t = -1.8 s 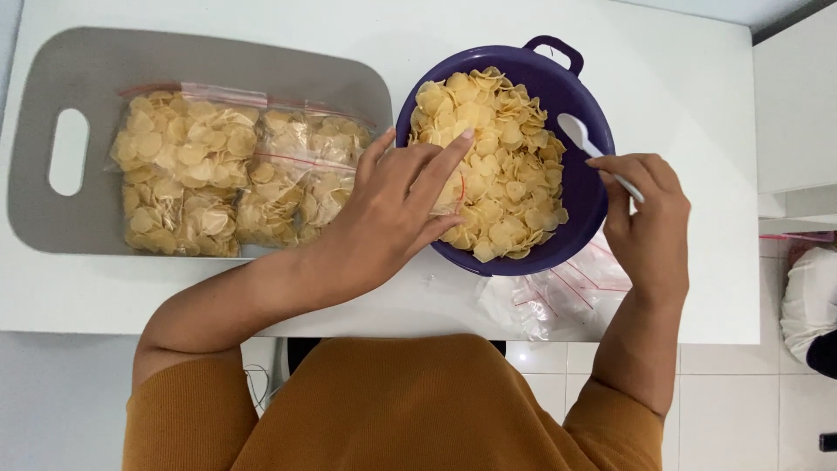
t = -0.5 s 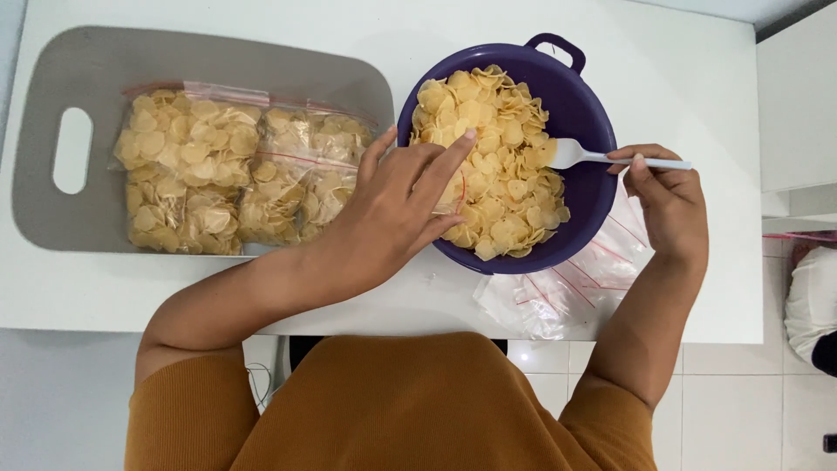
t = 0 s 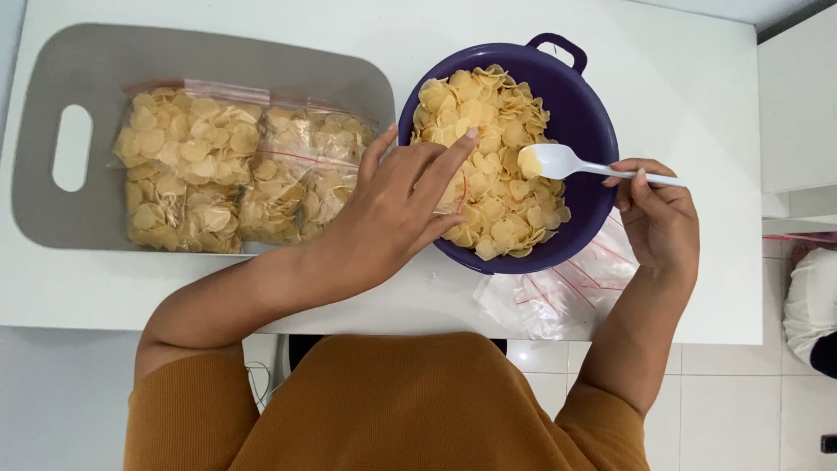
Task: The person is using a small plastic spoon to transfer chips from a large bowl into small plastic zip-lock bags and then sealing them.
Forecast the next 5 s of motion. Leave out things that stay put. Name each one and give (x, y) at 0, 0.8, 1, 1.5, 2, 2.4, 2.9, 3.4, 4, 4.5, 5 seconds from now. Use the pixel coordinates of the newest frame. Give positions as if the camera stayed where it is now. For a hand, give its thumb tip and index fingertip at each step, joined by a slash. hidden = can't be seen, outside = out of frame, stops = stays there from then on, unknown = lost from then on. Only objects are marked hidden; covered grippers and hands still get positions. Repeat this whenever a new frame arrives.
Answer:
white plastic spoon: (588, 166) (536, 192) (546, 203) (588, 159) (591, 150) (603, 141) (592, 174) (566, 160) (591, 159) (579, 143) (591, 154)
right hand: (633, 175)/(617, 169) (579, 200)/(557, 194) (594, 230)/(567, 219) (609, 179)/(586, 170) (611, 164)/(588, 154) (635, 145)/(612, 144) (617, 169)/(601, 167) (579, 172)/(573, 163) (603, 174)/(594, 170) (589, 165)/(570, 156) (603, 174)/(589, 163)

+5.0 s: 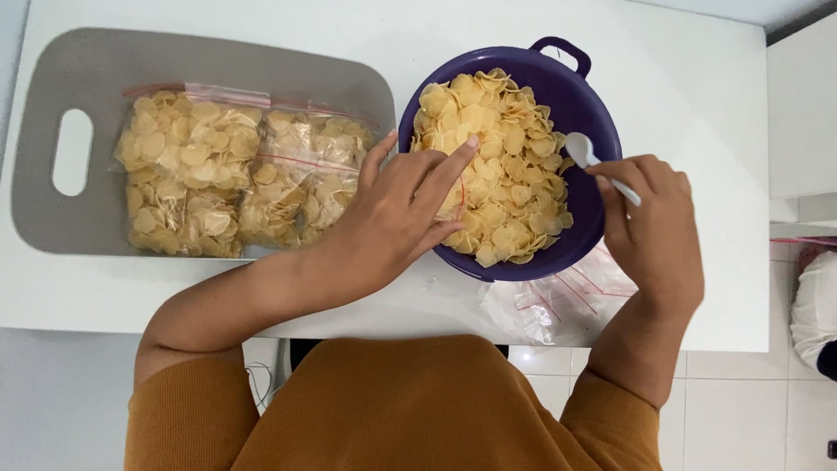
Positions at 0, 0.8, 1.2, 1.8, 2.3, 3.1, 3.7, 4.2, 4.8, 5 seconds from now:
white plastic spoon: (594, 161) (611, 154) (600, 158) (606, 161) (603, 166) (590, 170) (590, 174) (566, 209) (585, 208) (607, 221)
right hand: (606, 181)/(591, 170) (642, 155)/(623, 154) (629, 164)/(610, 157) (652, 172)/(627, 162) (650, 154)/(605, 162) (615, 172)/(595, 166) (636, 182)/(609, 174) (630, 210)/(590, 203) (637, 240)/(604, 222) (649, 225)/(622, 223)

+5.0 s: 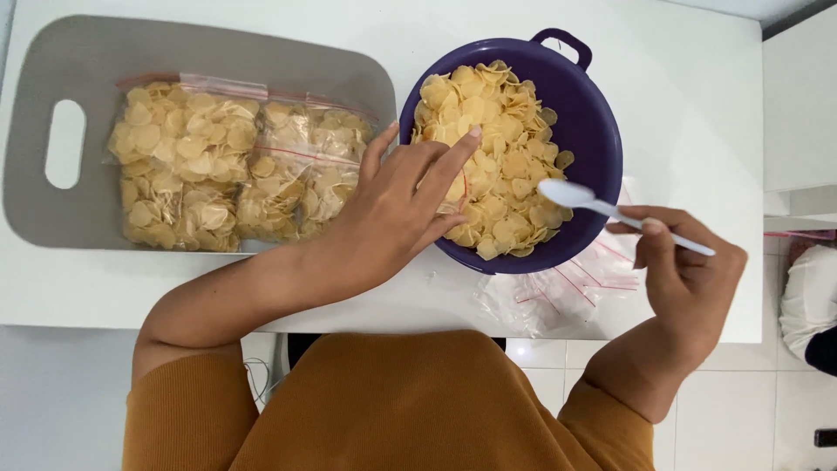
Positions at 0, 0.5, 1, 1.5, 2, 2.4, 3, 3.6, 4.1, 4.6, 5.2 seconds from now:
white plastic spoon: (609, 211) (576, 213) (613, 212) (601, 239) (623, 252) (623, 218) (591, 238) (580, 203) (578, 182) (565, 233) (541, 194)
right hand: (652, 215)/(625, 212) (604, 225)/(585, 227) (652, 217)/(626, 214) (643, 237)/(614, 234) (658, 260)/(639, 259) (639, 230)/(625, 218) (604, 252)/(591, 239) (608, 226)/(575, 209) (580, 207)/(581, 202) (587, 255)/(582, 254) (569, 202)/(549, 205)

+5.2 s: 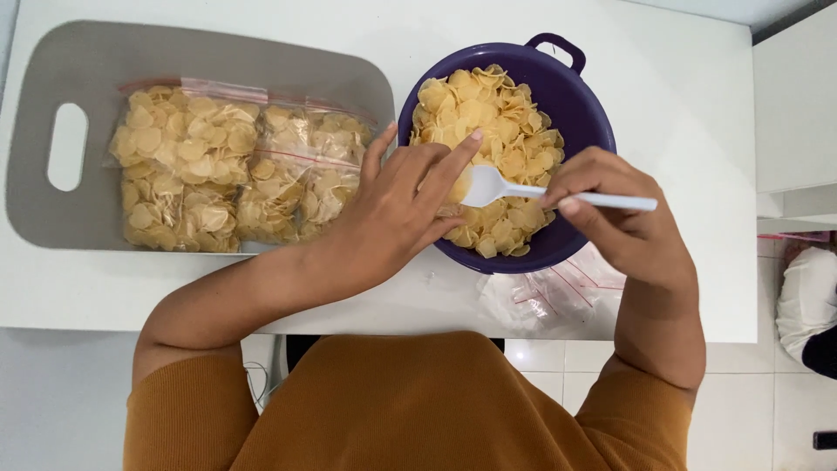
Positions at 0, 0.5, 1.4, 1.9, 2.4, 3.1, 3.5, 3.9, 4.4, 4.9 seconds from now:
white plastic spoon: (536, 192) (628, 182) (595, 154) (596, 153) (606, 163) (544, 191) (558, 168) (612, 138) (602, 141) (601, 143)
right hand: (563, 200)/(543, 203) (657, 193)/(626, 197) (631, 150)/(598, 148) (635, 143)/(607, 157) (661, 156)/(621, 155) (589, 166)/(545, 181) (638, 147)/(596, 153) (633, 146)/(618, 138) (653, 125)/(612, 139) (655, 111)/(611, 135)

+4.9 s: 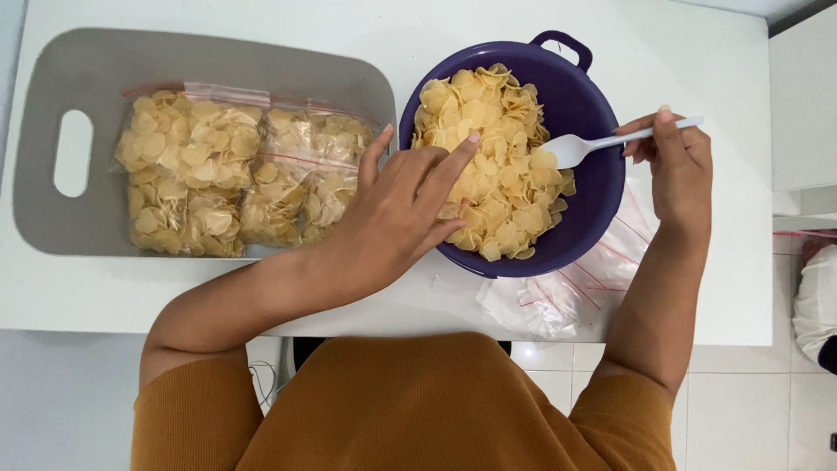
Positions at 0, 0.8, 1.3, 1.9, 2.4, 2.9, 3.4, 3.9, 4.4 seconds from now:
white plastic spoon: (607, 141) (586, 160) (591, 163) (547, 174) (526, 173) (533, 191) (569, 199) (544, 198) (544, 198)
small clear zip-lock bag: (450, 203) (449, 202) (449, 202) (447, 202) (438, 197) (432, 195) (396, 145) (378, 138) (538, 148)
left hand: (463, 222)/(472, 146) (463, 220)/(472, 147) (464, 222)/(471, 145) (462, 224)/(469, 144) (462, 212)/(458, 134) (455, 209)/(458, 131) (416, 155)/(399, 67) (407, 136)/(366, 39) (586, 173)/(557, 48)
right hand: (664, 108)/(617, 133) (631, 138)/(600, 169) (646, 144)/(611, 152) (606, 127)/(569, 152) (592, 152)/(562, 151) (603, 181)/(569, 170) (569, 206)/(574, 190) (563, 295)/(566, 190) (477, 202)/(534, 79)

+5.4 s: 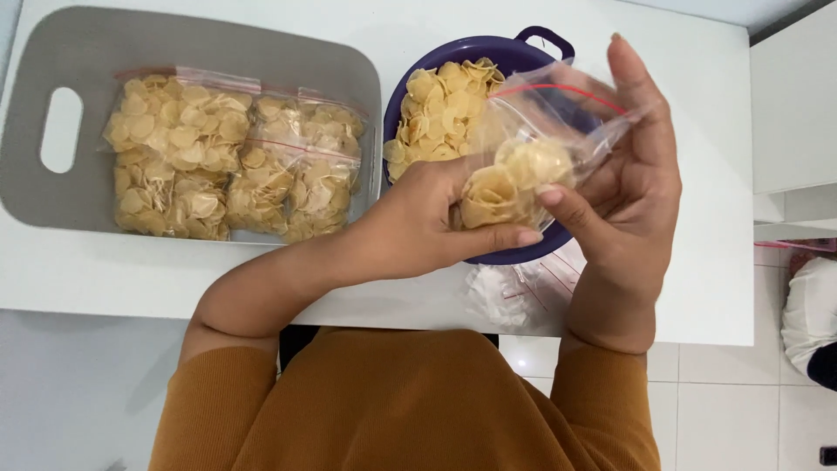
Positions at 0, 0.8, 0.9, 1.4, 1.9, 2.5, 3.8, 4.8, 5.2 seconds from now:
white plastic spoon: (516, 167) (516, 167) (516, 167) (516, 167) (516, 167) (516, 167) (525, 181) (530, 175) (550, 143)
small clear zip-lock bag: (539, 154) (533, 208) (531, 209) (534, 236) (514, 200) (506, 251) (445, 197) (454, 195) (453, 191)
left hand: (532, 243)/(526, 202) (516, 253)/(505, 246) (514, 254)/(509, 247) (520, 289)/(527, 255) (523, 245)/(511, 195) (513, 315)/(502, 235) (450, 235)/(425, 186) (458, 234)/(443, 174) (462, 230)/(441, 175)
right hand: (542, 184)/(624, 54) (570, 182)/(592, 172) (564, 181)/(597, 170) (595, 195)/(610, 182) (584, 195)/(589, 195) (561, 236)/(543, 259) (545, 181)/(524, 181) (533, 209)/(525, 210) (554, 146)/(560, 140)

